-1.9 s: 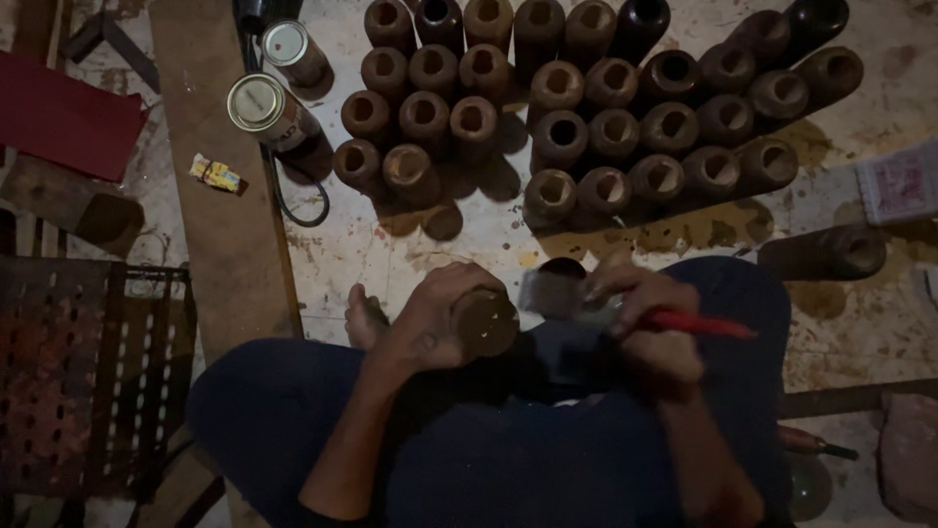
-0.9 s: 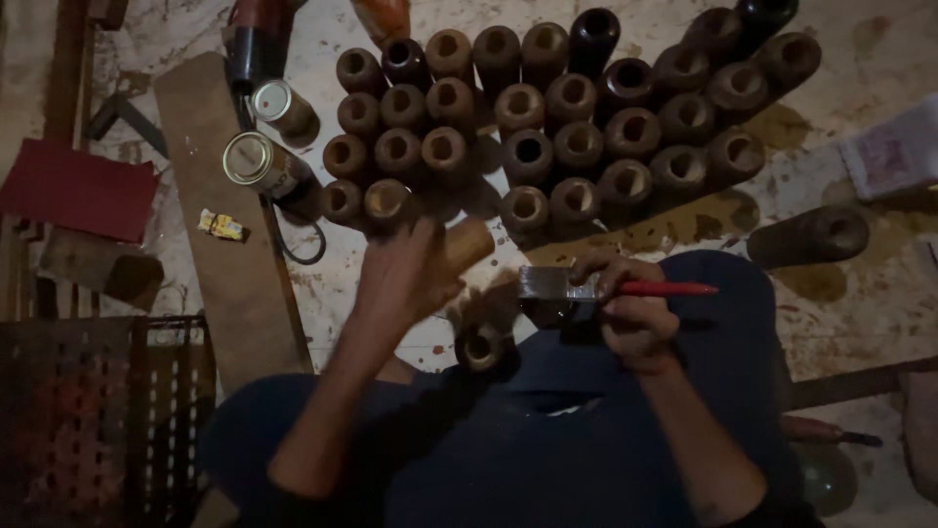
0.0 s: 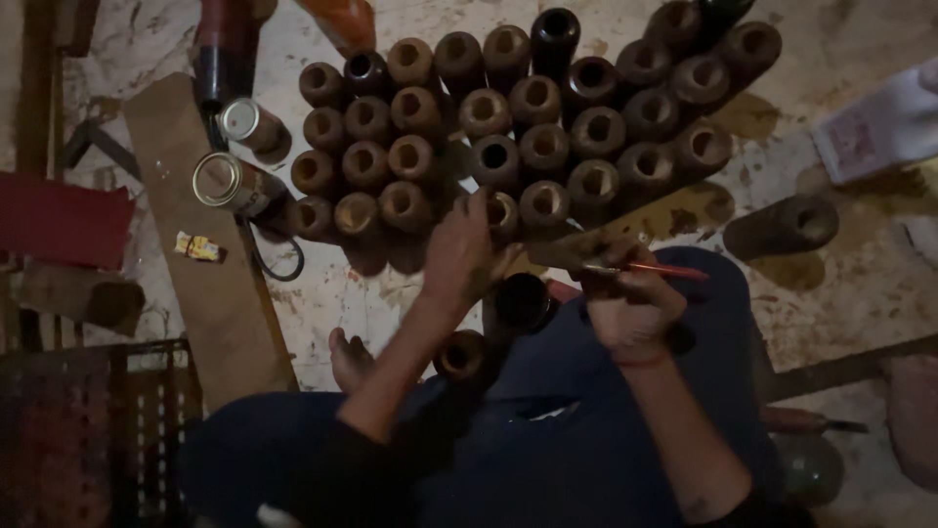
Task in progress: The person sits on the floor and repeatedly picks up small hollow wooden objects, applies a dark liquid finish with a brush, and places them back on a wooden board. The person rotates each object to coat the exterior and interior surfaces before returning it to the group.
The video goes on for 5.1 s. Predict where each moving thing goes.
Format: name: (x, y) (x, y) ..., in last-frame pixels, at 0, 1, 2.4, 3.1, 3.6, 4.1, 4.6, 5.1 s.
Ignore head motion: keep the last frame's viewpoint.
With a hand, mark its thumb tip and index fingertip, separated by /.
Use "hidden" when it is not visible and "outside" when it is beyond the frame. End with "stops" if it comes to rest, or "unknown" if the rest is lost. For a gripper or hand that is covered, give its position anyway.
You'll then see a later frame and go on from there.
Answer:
red-handled paintbrush: (613, 265) (603, 256) (626, 250) (605, 285) (591, 295) (580, 297) (614, 274) (530, 382)
hollow brown wooden cylinder: (497, 217) (447, 288) (452, 315) (468, 325) (466, 329) (459, 329) (466, 355) (438, 308)
left hand: (517, 242)/(484, 185) (411, 300)/(439, 278) (507, 328)/(464, 276) (511, 331)/(483, 288) (512, 334)/(483, 293) (503, 332)/(473, 289) (482, 376)/(483, 320) (480, 319)/(441, 272)
right hand: (628, 275)/(615, 248) (582, 258)/(585, 252) (599, 249)/(609, 260) (608, 277)/(590, 286) (590, 290)/(577, 289) (578, 284)/(569, 293) (604, 275)/(590, 270) (516, 384)/(508, 364)

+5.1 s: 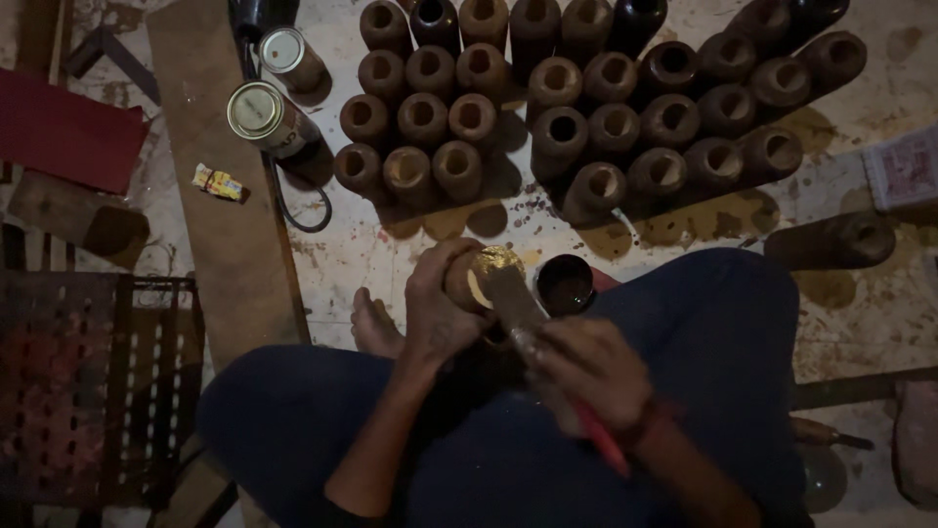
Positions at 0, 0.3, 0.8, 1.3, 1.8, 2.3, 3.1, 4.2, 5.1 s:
red-handled paintbrush: (557, 367) (571, 374) (561, 361) (525, 388) (594, 392) (666, 255) (598, 275) (616, 260) (612, 265)
hollow brown wooden cylinder: (482, 279) (477, 275) (480, 279) (488, 276) (485, 271) (484, 263) (509, 279) (490, 202) (513, 200)
left hand: (504, 299)/(472, 245) (503, 295)/(465, 238) (505, 294)/(472, 247) (509, 289)/(466, 245) (489, 297)/(460, 239) (473, 303)/(462, 247) (493, 312)/(480, 274) (489, 206)/(494, 175) (567, 94)/(528, 63)
right hand: (541, 367)/(539, 345) (553, 370)/(554, 351) (539, 323)/(527, 319) (521, 373)/(522, 349) (567, 350)/(563, 343) (680, 240)/(652, 241) (554, 287)/(573, 312) (639, 234)/(590, 239) (639, 237)/(593, 241)

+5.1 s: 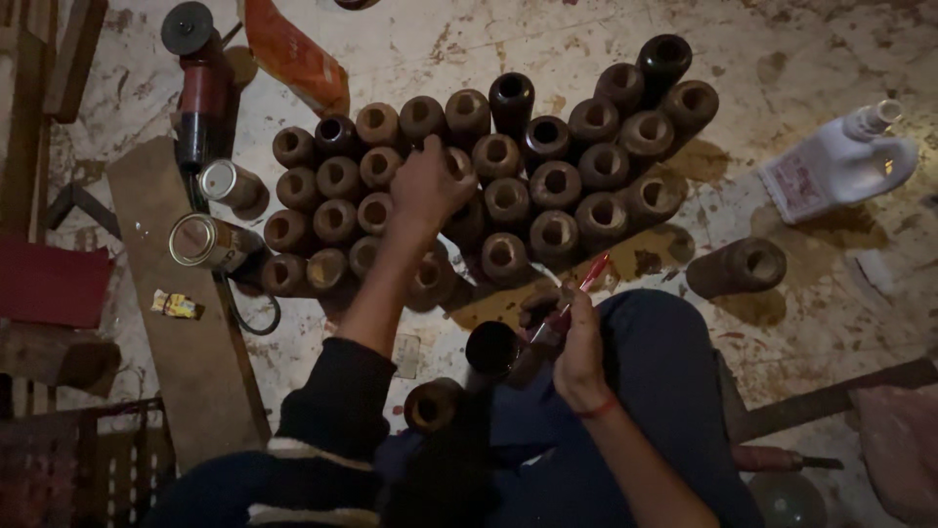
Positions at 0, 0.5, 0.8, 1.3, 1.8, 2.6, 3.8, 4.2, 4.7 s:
red-handled paintbrush: (560, 312) (556, 311) (567, 309) (515, 430) (607, 304) (589, 328) (576, 320) (590, 303) (598, 299)
hollow brown wooden cylinder: (451, 169) (361, 252) (414, 353) (424, 363) (395, 225) (423, 165) stops
dark-rimmed hollow wooden cylinder: (463, 217) (463, 217) (463, 217) (463, 217) (463, 217) (463, 217) (456, 213) (426, 204) (439, 367)
left hand: (484, 164)/(444, 144) (340, 318)/(344, 265) (452, 370)/(418, 318) (459, 370)/(430, 322) (407, 230)/(427, 240) (440, 186)/(446, 142) (435, 222)/(439, 167) (430, 229)/(393, 168) (479, 383)/(444, 321)
right hand: (579, 282)/(538, 292) (583, 257)/(564, 299) (598, 276)/(559, 279) (500, 424)/(494, 391) (628, 281)/(594, 274) (603, 315)/(567, 306) (590, 306)/(546, 303) (609, 286)/(577, 281) (624, 277)/(590, 269)

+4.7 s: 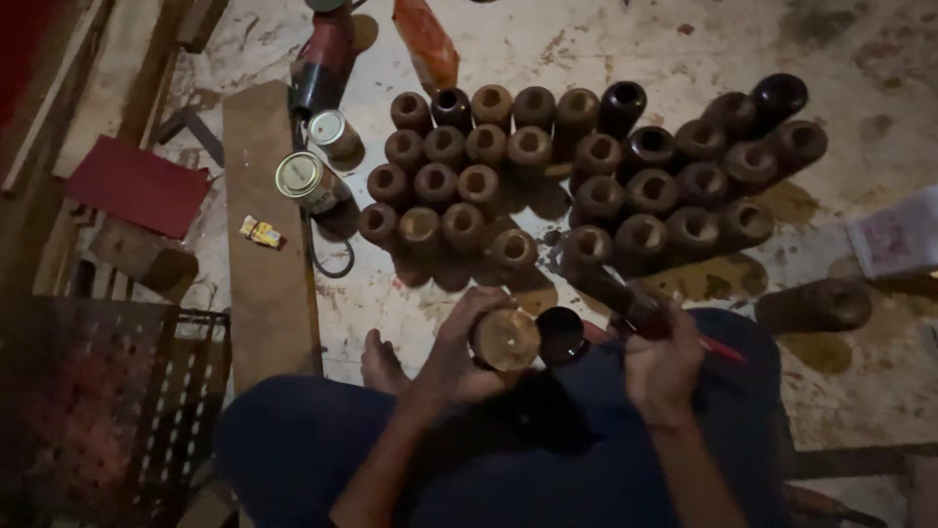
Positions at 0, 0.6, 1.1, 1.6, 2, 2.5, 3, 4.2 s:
red-handled paintbrush: (652, 317) (559, 441) (551, 458) (600, 432) (627, 427) (637, 382) (614, 366) (633, 321)
dark-rimmed hollow wooden cylinder: (503, 339) (505, 334) (494, 325) (491, 319) (500, 331) (502, 358) (504, 369) (525, 183)
left hand: (525, 369)/(505, 302) (527, 353)/(497, 299) (522, 347)/(487, 294) (518, 339)/(483, 288) (521, 354)/(501, 294) (508, 391)/(522, 330) (498, 404)/(521, 352) (516, 204)/(512, 141)
right hand: (684, 300)/(650, 286) (552, 417)/(546, 391) (546, 432)/(543, 410) (595, 428)/(573, 398) (618, 402)/(589, 383) (641, 368)/(599, 376) (624, 351)/(586, 365) (662, 281)/(629, 287)

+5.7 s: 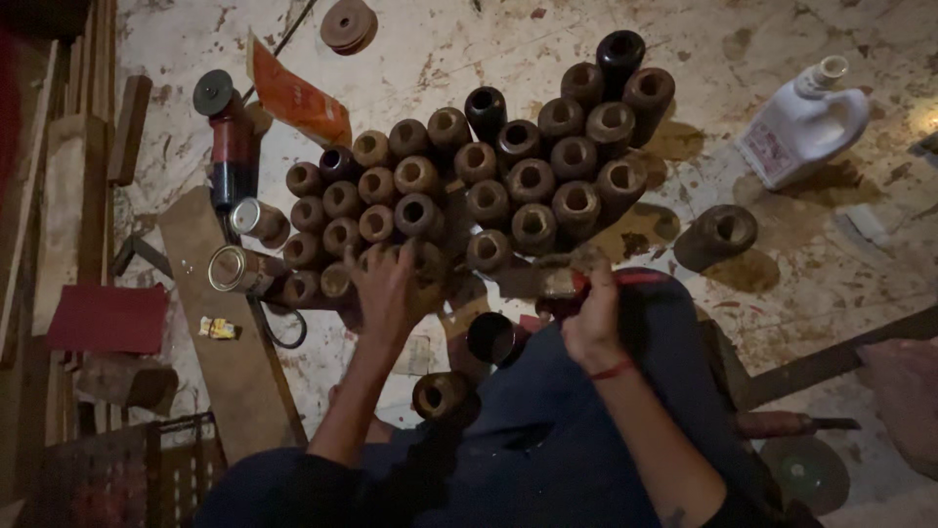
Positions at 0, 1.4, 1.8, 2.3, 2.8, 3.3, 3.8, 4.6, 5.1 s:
red-handled paintbrush: (589, 282) (573, 277) (562, 301) (557, 309) (608, 262) (600, 304) (583, 331) (594, 323) (578, 334)
hollow brown wooden cylinder: (490, 252) (430, 375) (421, 366) (424, 364) (427, 367) (459, 375) (466, 378) (460, 381) (445, 377)
left hand: (442, 274)/(415, 230) (488, 362)/(445, 322) (480, 358)/(440, 323) (492, 362)/(439, 322) (491, 365)/(438, 323) (510, 370)/(471, 331) (519, 380)/(478, 335) (510, 386)/(483, 344) (501, 376)/(457, 337)
right hand: (596, 247)/(564, 242) (550, 281)/(549, 265) (540, 303)/(542, 284) (540, 313)/(534, 294) (584, 260)/(601, 269) (598, 301)/(584, 297) (572, 334)/(561, 326) (581, 330)/(569, 326) (575, 335)/(564, 328)

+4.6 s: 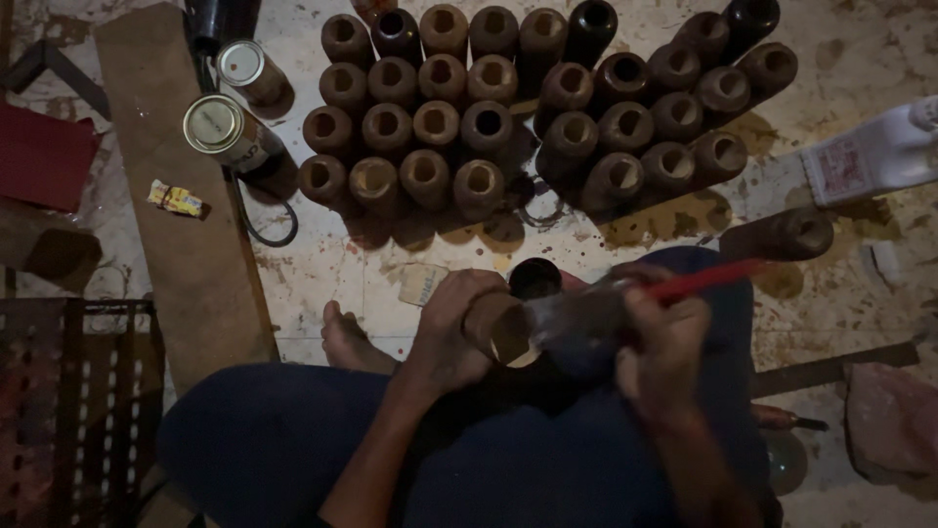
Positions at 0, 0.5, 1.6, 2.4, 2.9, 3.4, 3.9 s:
red-handled paintbrush: (639, 296) (616, 303) (537, 396) (635, 343) (625, 341) (636, 331) (665, 307)
hollow brown wooden cylinder: (501, 327) (491, 319) (478, 301) (516, 210) (508, 197) (524, 192) (524, 192)
hollow brown wooden cylinder: hidden hidden hidden (464, 338) (464, 338) (459, 344) (438, 388)
left hand: (521, 340)/(509, 291) (515, 328)/(485, 278) (501, 315)/(471, 268) (500, 224)/(503, 197) (488, 213)/(495, 183) (472, 354)/(434, 304) (463, 436)/(443, 346)
right hand: (625, 299)/(608, 293) (615, 303)/(600, 294) (523, 415)/(519, 398) (613, 330)/(614, 310) (605, 333)/(599, 315) (623, 325)/(618, 308) (640, 298)/(644, 284)

